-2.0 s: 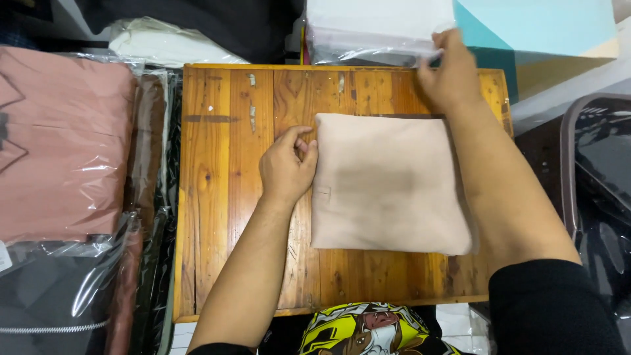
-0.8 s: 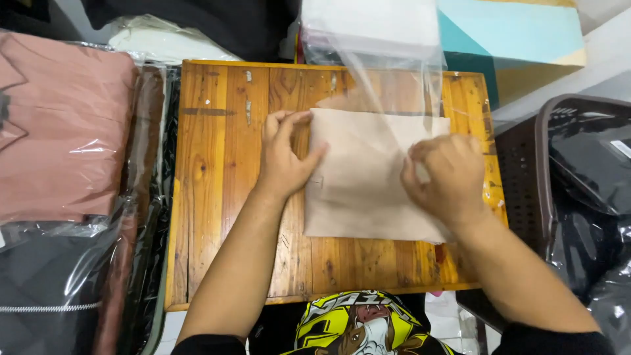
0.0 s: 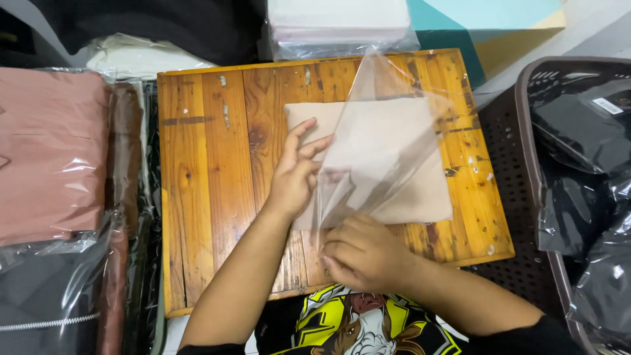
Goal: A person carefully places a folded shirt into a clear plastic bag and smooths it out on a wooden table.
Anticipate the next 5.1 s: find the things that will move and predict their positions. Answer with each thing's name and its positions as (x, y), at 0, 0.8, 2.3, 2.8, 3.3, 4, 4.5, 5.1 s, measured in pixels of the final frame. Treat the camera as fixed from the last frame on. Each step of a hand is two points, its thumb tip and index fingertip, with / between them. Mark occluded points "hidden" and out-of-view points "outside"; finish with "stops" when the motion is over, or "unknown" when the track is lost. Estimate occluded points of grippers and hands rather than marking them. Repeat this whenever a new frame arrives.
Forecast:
clear plastic bag: (375, 138) (368, 115) (325, 138) (327, 146) (296, 120) (246, 123) (402, 165) (360, 137)
left hand: (318, 161)/(316, 122) (322, 157)/(323, 141) (225, 142)/(238, 126) (241, 133)/(239, 129) (203, 122)/(199, 119) (213, 166)/(204, 171) (350, 237)/(373, 228) (273, 148)/(243, 99)
right hand: (327, 257)/(327, 253) (453, 143)/(477, 111) (420, 89)/(425, 87) (411, 84)/(415, 84) (438, 63)/(454, 29) (333, 241)/(329, 185) (421, 119)/(338, 122) (354, 103)/(303, 95)

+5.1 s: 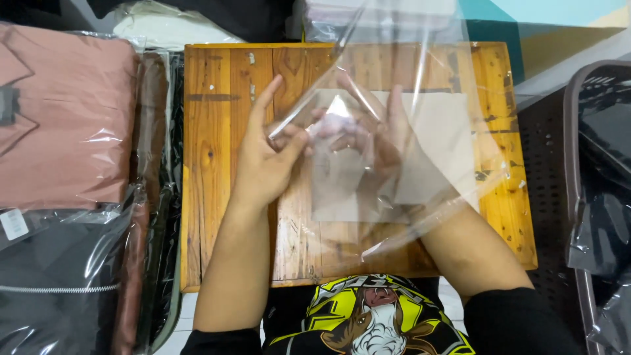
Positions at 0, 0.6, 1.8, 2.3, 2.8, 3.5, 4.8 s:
beige collared shirt: (392, 157) (395, 159) (413, 156) (406, 144) (380, 169) (378, 172) (383, 177)
clear plastic bag: (399, 133) (377, 137) (383, 138) (560, 185) (515, 191) (356, 118) (367, 152)
left hand: (306, 137)/(279, 82) (338, 150)/(310, 116) (363, 167)/(339, 97) (424, 248)/(499, 217) (393, 240)/(445, 204) (321, 144)/(285, 112) (351, 218)/(311, 169)
right hand: (396, 95)/(340, 82) (446, 165)/(472, 156) (417, 201)/(429, 180) (429, 164)/(425, 152) (458, 166)/(448, 160) (427, 209)/(444, 195) (424, 188)/(436, 175)

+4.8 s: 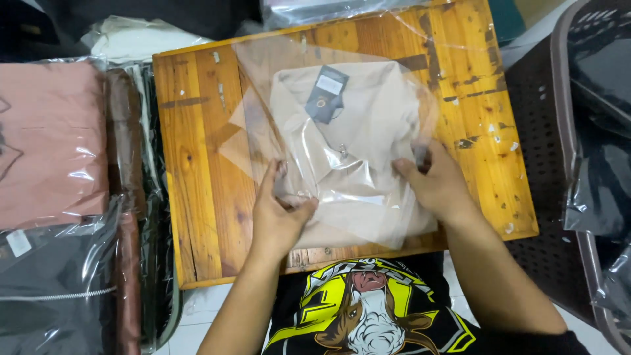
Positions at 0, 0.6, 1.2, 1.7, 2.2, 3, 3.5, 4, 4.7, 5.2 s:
clear plastic bag: (330, 133) (307, 72) (298, 59) (299, 61) (300, 65) (282, 77) (303, 78) (304, 78) (305, 78) (299, 78)
left hand: (321, 202)/(278, 157) (274, 136)/(225, 110) (275, 119)/(243, 105) (275, 115)/(251, 90) (272, 112)/(243, 91) (257, 119)/(222, 102) (301, 138)/(253, 112) (296, 136)/(257, 109) (299, 137)/(261, 113) (292, 137)/(248, 109)
right hand: (398, 161)/(414, 146) (399, 107)/(407, 74) (390, 86)/(405, 71) (393, 87)/(405, 70) (395, 84)/(403, 68) (378, 117)/(394, 90) (363, 155)/(368, 143) (327, 179)/(323, 168) (323, 149)/(326, 136) (339, 152)/(341, 139)

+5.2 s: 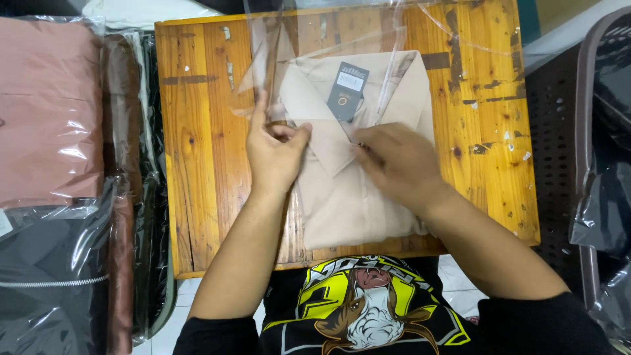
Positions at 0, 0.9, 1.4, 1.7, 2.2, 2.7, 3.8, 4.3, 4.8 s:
beige collared shirt: (363, 150) (363, 154) (365, 157) (368, 159) (364, 140) (362, 146) (426, 142) (447, 133) (449, 132)
clear plastic bag: (320, 67) (316, 101) (296, 76) (304, 73) (285, 69) (266, 57) (269, 84) (274, 91) (272, 85)
left hand: (307, 130)/(262, 95) (344, 230)/(283, 166) (310, 150)/(264, 121) (312, 129)/(285, 107) (315, 112)/(291, 98) (313, 115)/(279, 99) (220, 125)/(201, 91) (357, 142)/(329, 114) (326, 145)/(321, 141)
right hand: (358, 150)/(361, 137) (394, 193)/(445, 151) (406, 126)/(426, 130) (397, 108)/(416, 105) (400, 90)/(419, 58) (291, 180)/(339, 135) (424, 142)/(425, 91) (458, 126)/(504, 66) (460, 125)/(502, 69)

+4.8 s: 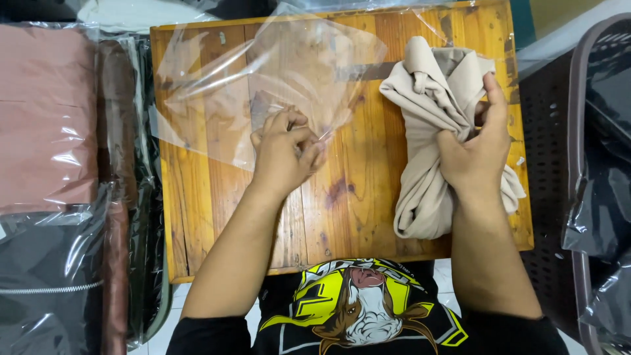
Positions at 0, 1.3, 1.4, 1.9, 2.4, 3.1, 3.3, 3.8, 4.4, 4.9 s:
beige collared shirt: (442, 138) (406, 170) (405, 169) (394, 171) (386, 189) (380, 187) (396, 178) (383, 176) (366, 200) (345, 191)
clear plastic bag: (266, 91) (256, 106) (260, 107) (265, 103) (252, 111) (255, 100) (250, 105) (260, 104) (282, 100) (282, 98)
left hand: (320, 150)/(315, 146) (311, 147)/(309, 155) (312, 147)/(311, 154) (324, 161)/(313, 125) (309, 156)/(333, 137) (310, 147)/(333, 115) (294, 139)/(320, 109) (285, 143)/(322, 118) (312, 159)/(346, 132) (317, 164)/(351, 143)
right hand: (452, 132)/(493, 77) (414, 172)/(398, 129) (410, 173)/(395, 130) (403, 169)/(371, 141) (387, 182)/(343, 166) (371, 179)/(340, 146) (419, 176)/(384, 148) (400, 160)/(365, 136) (358, 171)/(333, 141) (328, 180)/(325, 140)

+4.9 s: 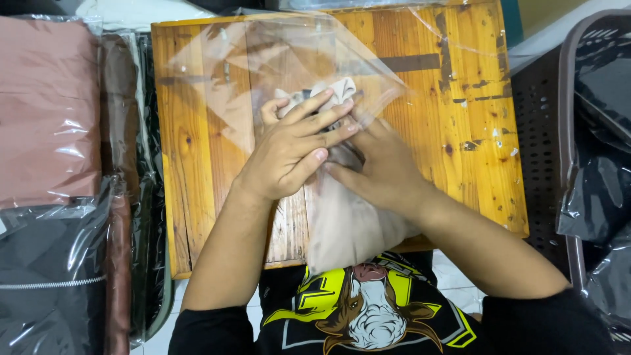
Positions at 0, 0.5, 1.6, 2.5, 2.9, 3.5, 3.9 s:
beige collared shirt: (350, 177) (355, 175) (351, 171) (362, 181) stops
clear plastic bag: (288, 87) (298, 88) (306, 92) (350, 98) (349, 83) (354, 86) (352, 88)
left hand: (324, 150)/(355, 130) (343, 163)/(346, 114) (279, 122)/(215, 91) (314, 128)/(306, 106) (312, 127)/(302, 101) (315, 159)/(299, 130) (313, 163)/(300, 155)
right hand: (333, 168)/(329, 129) (378, 128)/(378, 116) (371, 102)/(378, 61) (396, 130)/(407, 102) (404, 129)/(421, 74) (401, 154)/(425, 106) (404, 160)/(416, 145)

